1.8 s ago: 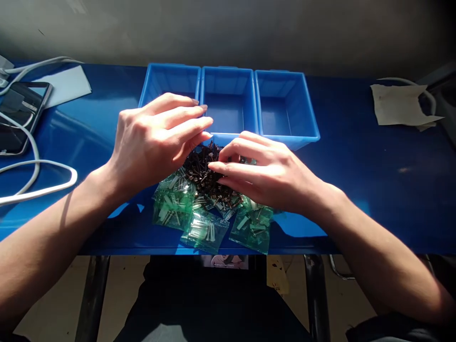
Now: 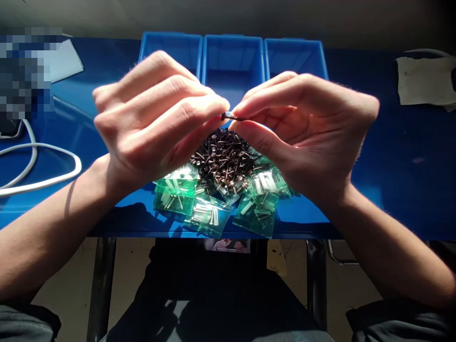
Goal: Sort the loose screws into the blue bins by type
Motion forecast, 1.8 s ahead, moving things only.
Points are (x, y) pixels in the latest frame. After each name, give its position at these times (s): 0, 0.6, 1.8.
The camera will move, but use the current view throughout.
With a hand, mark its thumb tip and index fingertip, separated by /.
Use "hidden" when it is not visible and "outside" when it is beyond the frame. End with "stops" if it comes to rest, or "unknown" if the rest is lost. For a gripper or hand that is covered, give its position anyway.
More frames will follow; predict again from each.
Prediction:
black screw: (228, 116) (227, 103) hidden
left hand: (222, 113)/(223, 112) (214, 109)/(217, 101) (206, 120)/(205, 106)
right hand: (242, 124)/(236, 121) (253, 102)/(257, 88) (236, 141)/(228, 143)

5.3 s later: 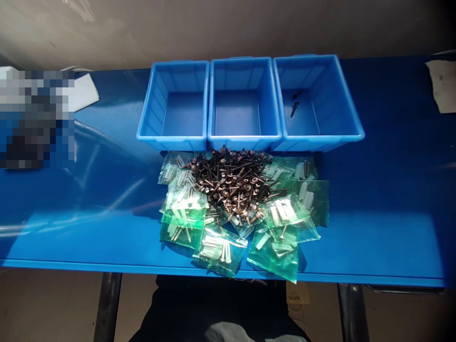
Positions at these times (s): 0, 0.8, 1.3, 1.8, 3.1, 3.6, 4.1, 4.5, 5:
black screw: hidden hidden hidden hidden (256, 163) (291, 136) (316, 116) stops
black screw: hidden hidden hidden hidden hidden hidden hidden (249, 159) (321, 95)

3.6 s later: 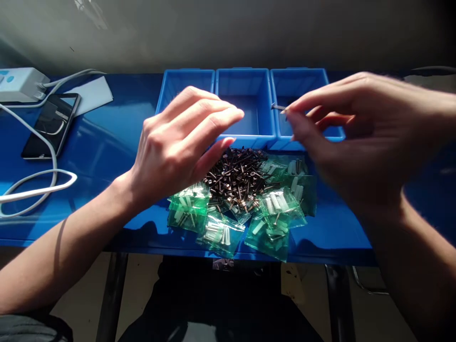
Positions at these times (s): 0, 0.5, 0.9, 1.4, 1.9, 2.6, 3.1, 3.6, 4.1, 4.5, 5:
black screw: (280, 134) (302, 119) stops
black screw: hidden hidden (247, 152) (306, 103) hidden hidden hidden hidden hidden hidden hidden
black screw: hidden hidden hidden hidden hidden (251, 147) (306, 95) (280, 116) stops
left hand: (230, 141)/(241, 125) (218, 141)/(223, 131) (218, 140)/(222, 132) (219, 141)/(221, 131) (215, 139)/(222, 130) (217, 139)/(221, 131) (218, 139)/(221, 133) stops

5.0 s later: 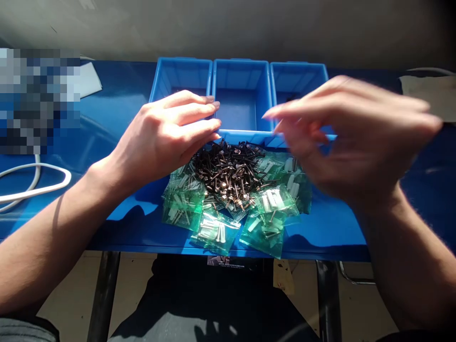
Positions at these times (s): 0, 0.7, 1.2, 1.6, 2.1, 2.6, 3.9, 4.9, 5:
black screw: hidden (244, 155) (292, 127) stops
black screw: hidden hidden hidden hidden hidden (241, 163) (288, 124) stops
right hand: (278, 130)/(266, 112) (253, 156)/(243, 157) (248, 164)/(238, 172) (245, 171)/(234, 168) (252, 159)/(238, 162) (253, 155)/(245, 166) (243, 168)/(231, 170) (243, 168)/(232, 174) (245, 165)/(234, 173)

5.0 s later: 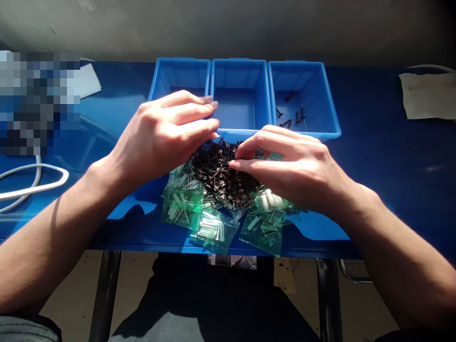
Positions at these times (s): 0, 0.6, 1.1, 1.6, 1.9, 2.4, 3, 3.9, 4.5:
right hand: (243, 164)/(232, 172) (255, 146)/(236, 158) (246, 159)/(236, 169) (252, 153)/(242, 161) (251, 155)/(239, 160) (257, 150)/(240, 155) (307, 94)/(292, 72) (233, 187)/(230, 185) (242, 162)/(229, 165)

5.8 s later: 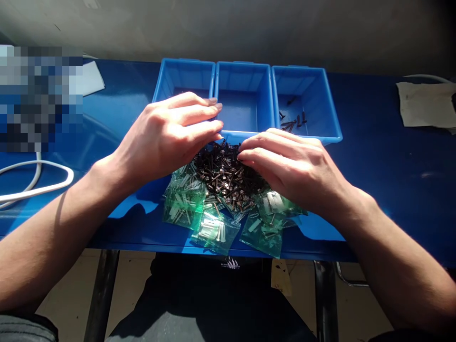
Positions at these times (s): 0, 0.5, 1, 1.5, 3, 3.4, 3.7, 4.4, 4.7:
screw with washer head: hidden (247, 146) (253, 107) (227, 103) stops
right hand: (251, 159)/(241, 164) (256, 152)/(242, 158) (269, 136)/(259, 97) (239, 180)/(231, 177) (283, 117)/(269, 119) (266, 135)/(254, 130) (262, 144)/(253, 138) (251, 159)/(233, 156) (255, 153)/(236, 147)

